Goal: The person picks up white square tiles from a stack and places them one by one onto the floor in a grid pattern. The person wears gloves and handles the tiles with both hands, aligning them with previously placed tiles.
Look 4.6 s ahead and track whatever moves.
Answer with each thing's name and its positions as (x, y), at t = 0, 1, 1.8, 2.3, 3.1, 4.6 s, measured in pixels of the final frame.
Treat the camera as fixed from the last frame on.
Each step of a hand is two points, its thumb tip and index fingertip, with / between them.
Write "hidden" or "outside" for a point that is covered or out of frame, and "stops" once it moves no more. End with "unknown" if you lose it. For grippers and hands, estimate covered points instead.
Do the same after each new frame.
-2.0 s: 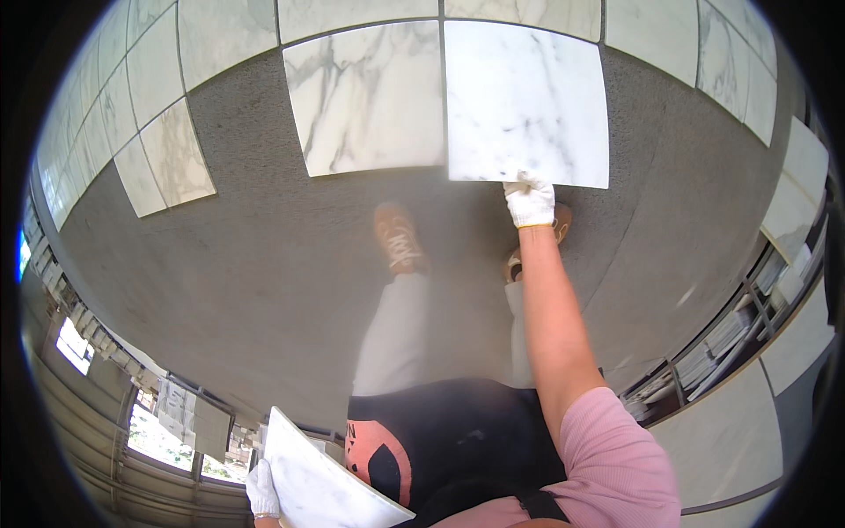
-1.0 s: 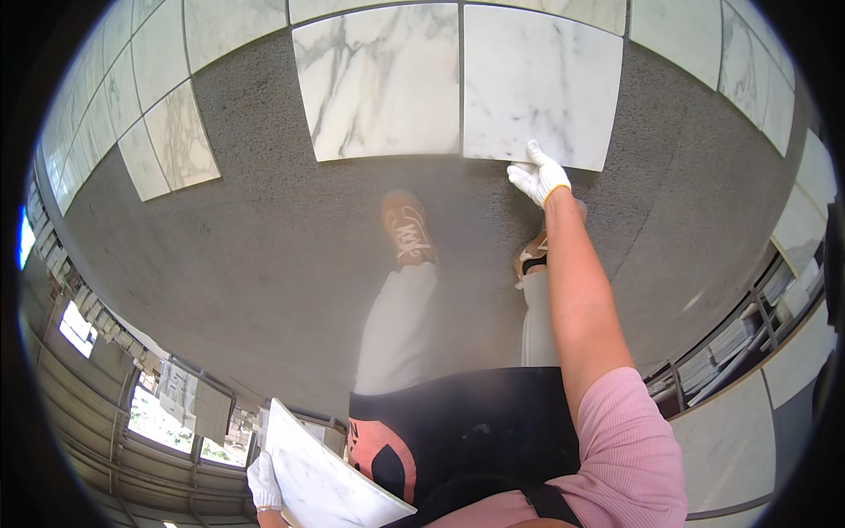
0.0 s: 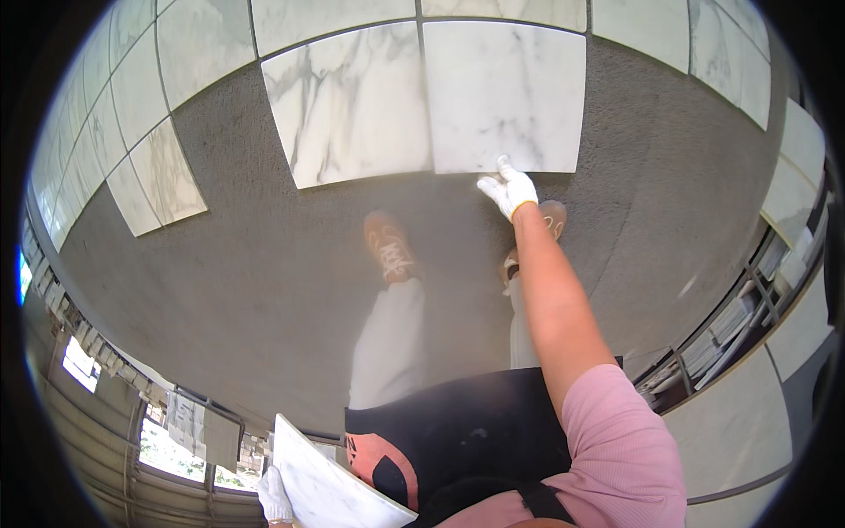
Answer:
white marble tile with light grey veins: (330, 486) (348, 508) outside (732, 499) (774, 376) (705, 141)
left hand: (268, 466)/(283, 469) (279, 467)/(295, 478) (279, 522)/(269, 488) (467, 514)/(441, 454) (721, 352)/(704, 342) (672, 136)/(655, 141)
right hand: (490, 170)/(493, 163) (418, 443)/(400, 428) outside (693, 485)/(694, 478) (768, 389)/(767, 366) (720, 156)/(713, 158)

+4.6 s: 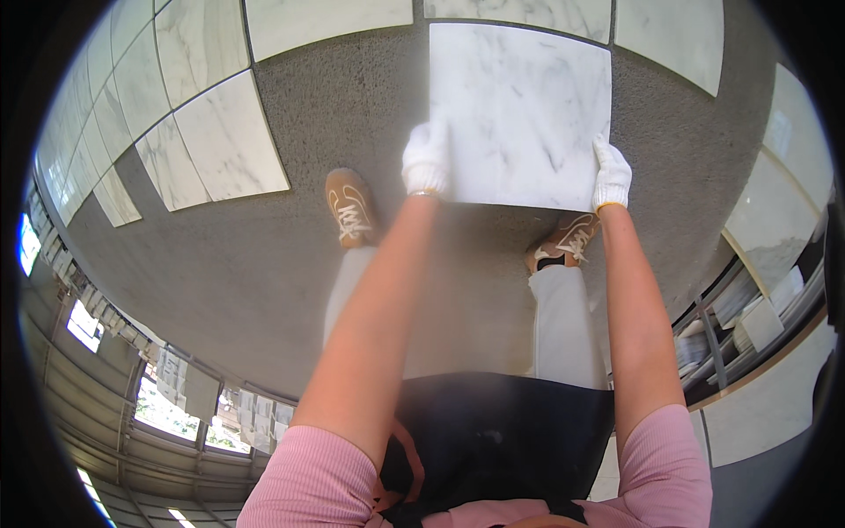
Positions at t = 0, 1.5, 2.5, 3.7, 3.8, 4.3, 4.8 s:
white marble tile with light grey veins: (519, 115) (512, 106) stops
left hand: (439, 121)/(432, 130) (426, 130)/(406, 135) (360, 237)/(349, 224) (273, 400)/(274, 391) (250, 390)/(252, 380) (170, 274)/(171, 266) (184, 198)/(180, 196)
right hand: (595, 138)/(594, 142) (573, 136)/(587, 137) (543, 269)/(544, 267) (276, 376)/(288, 381) (259, 376)/(271, 375) (184, 226)/(194, 207) (212, 164)/(225, 149)

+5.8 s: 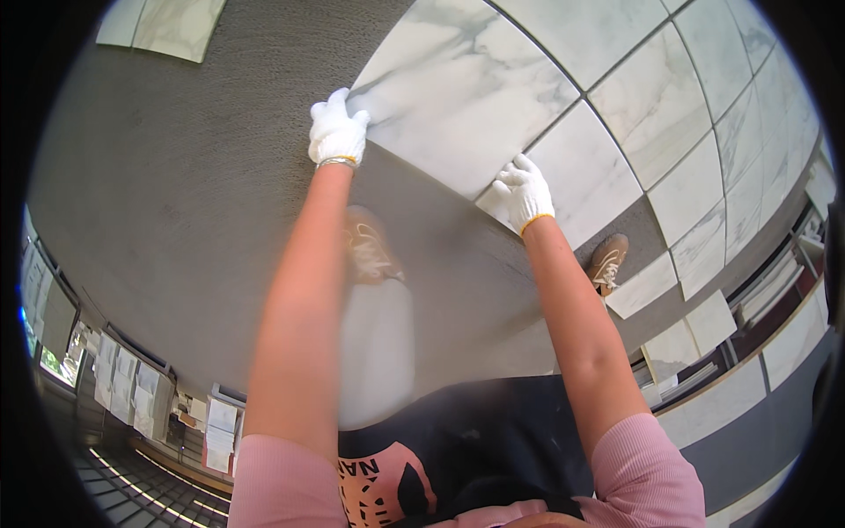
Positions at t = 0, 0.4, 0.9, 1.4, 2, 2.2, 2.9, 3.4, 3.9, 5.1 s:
left hand: (366, 115)/(341, 92) (368, 120)/(338, 93) (426, 208)/(416, 194) (497, 290)/(484, 268) (448, 404)/(429, 374) (391, 453)/(362, 423) (387, 495)/(362, 475) (389, 489)/(372, 474) (463, 481)/(447, 473) (340, 478)/(328, 467)
right hand: (504, 175)/(504, 152) (506, 175)/(511, 151) (538, 215)/(538, 191) (570, 293)/(569, 271) (606, 375)/(604, 343) (658, 382)/(659, 345) (668, 411)/(667, 393) (668, 453)/(674, 427) (691, 370)/(691, 363) (523, 442)/(527, 433)

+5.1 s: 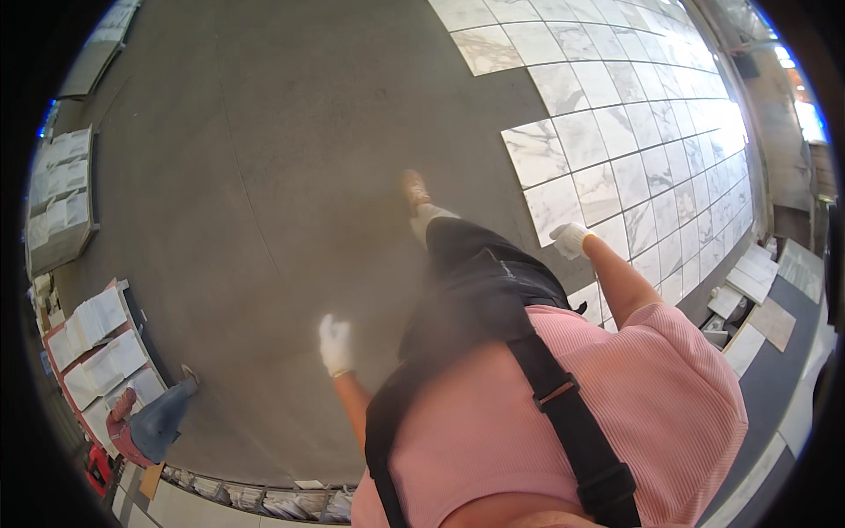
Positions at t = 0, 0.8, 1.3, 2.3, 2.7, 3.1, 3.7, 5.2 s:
left hand: (342, 327)/(326, 320) (319, 305)/(315, 304) (185, 256)/(189, 263) (156, 277)/(159, 275) (110, 271)/(112, 272) (126, 268)/(129, 271) (103, 308)/(108, 309) (85, 321)/(90, 315)
right hand: (556, 255)/(555, 256) (294, 91)/(286, 94) (244, 92)/(245, 94) (127, 139)/(129, 141) (120, 146)/(121, 146) (84, 184)/(86, 186) (80, 219)/(83, 219) (79, 315)/(82, 314)

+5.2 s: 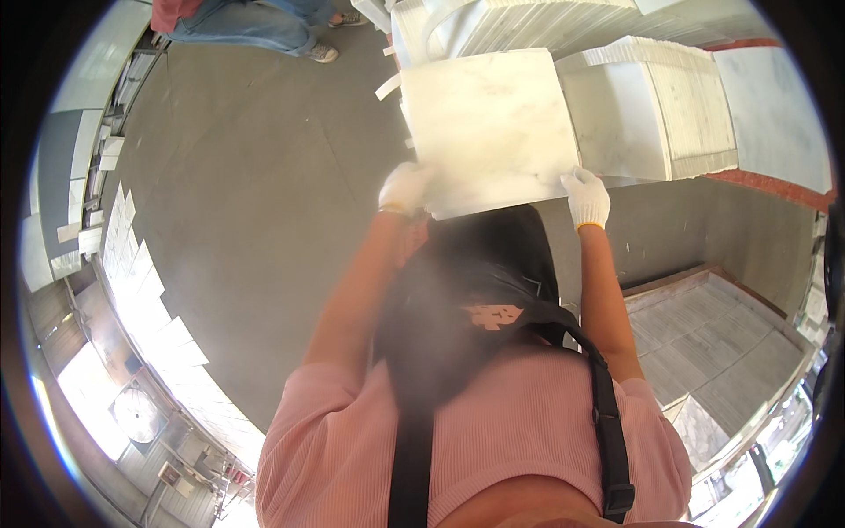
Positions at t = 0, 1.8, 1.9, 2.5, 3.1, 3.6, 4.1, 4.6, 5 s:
plain white marble tile: (491, 129) (304, 297) (305, 297) (320, 272) (288, 288) (295, 291) (340, 324) (382, 364) (407, 351)
left hand: (434, 165)/(424, 177) (233, 276)/(249, 270) (243, 275)/(257, 271) (254, 248)/(271, 252) (227, 267)/(242, 269) (233, 271)/(248, 274) (272, 316)/(284, 319) (319, 369)/(330, 369) (333, 361)/(342, 360)
right hand: (567, 176)/(572, 171) (362, 345)/(358, 325) (367, 344)/(363, 325) (487, 188)/(487, 172) (431, 138)/(445, 107) (470, 208)/(466, 185) (447, 195)/(442, 167) (472, 215)/(459, 188) (479, 109)/(468, 83)

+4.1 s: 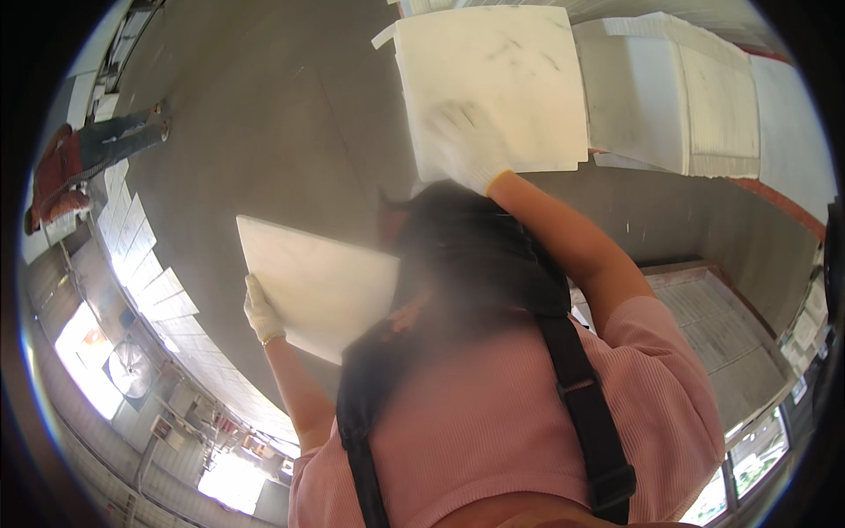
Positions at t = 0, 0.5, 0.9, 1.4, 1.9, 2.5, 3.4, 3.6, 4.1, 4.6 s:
plain white marble tile: (317, 284) (359, 328) (391, 309) (378, 313) (356, 295) (336, 273) (332, 288) (335, 281) (352, 266) (351, 282)
left hand: (248, 276)/(262, 276) (294, 330)/(307, 328) (309, 322)/(320, 320) (303, 307)/(315, 303) (305, 348)/(318, 319) (308, 332)/(315, 294) (265, 281)/(262, 272) (258, 255)/(273, 253) (272, 250)/(288, 249) (267, 276)/(288, 277)
right hand: (436, 154)/(433, 124) (463, 179)/(450, 148) (482, 65)/(472, 36) (379, 252)/(378, 248) (388, 273)/(362, 260) (383, 242)/(349, 221) (393, 254)/(367, 249) (376, 259)/(352, 242) (430, 171)/(413, 157) (569, 117)/(576, 112)

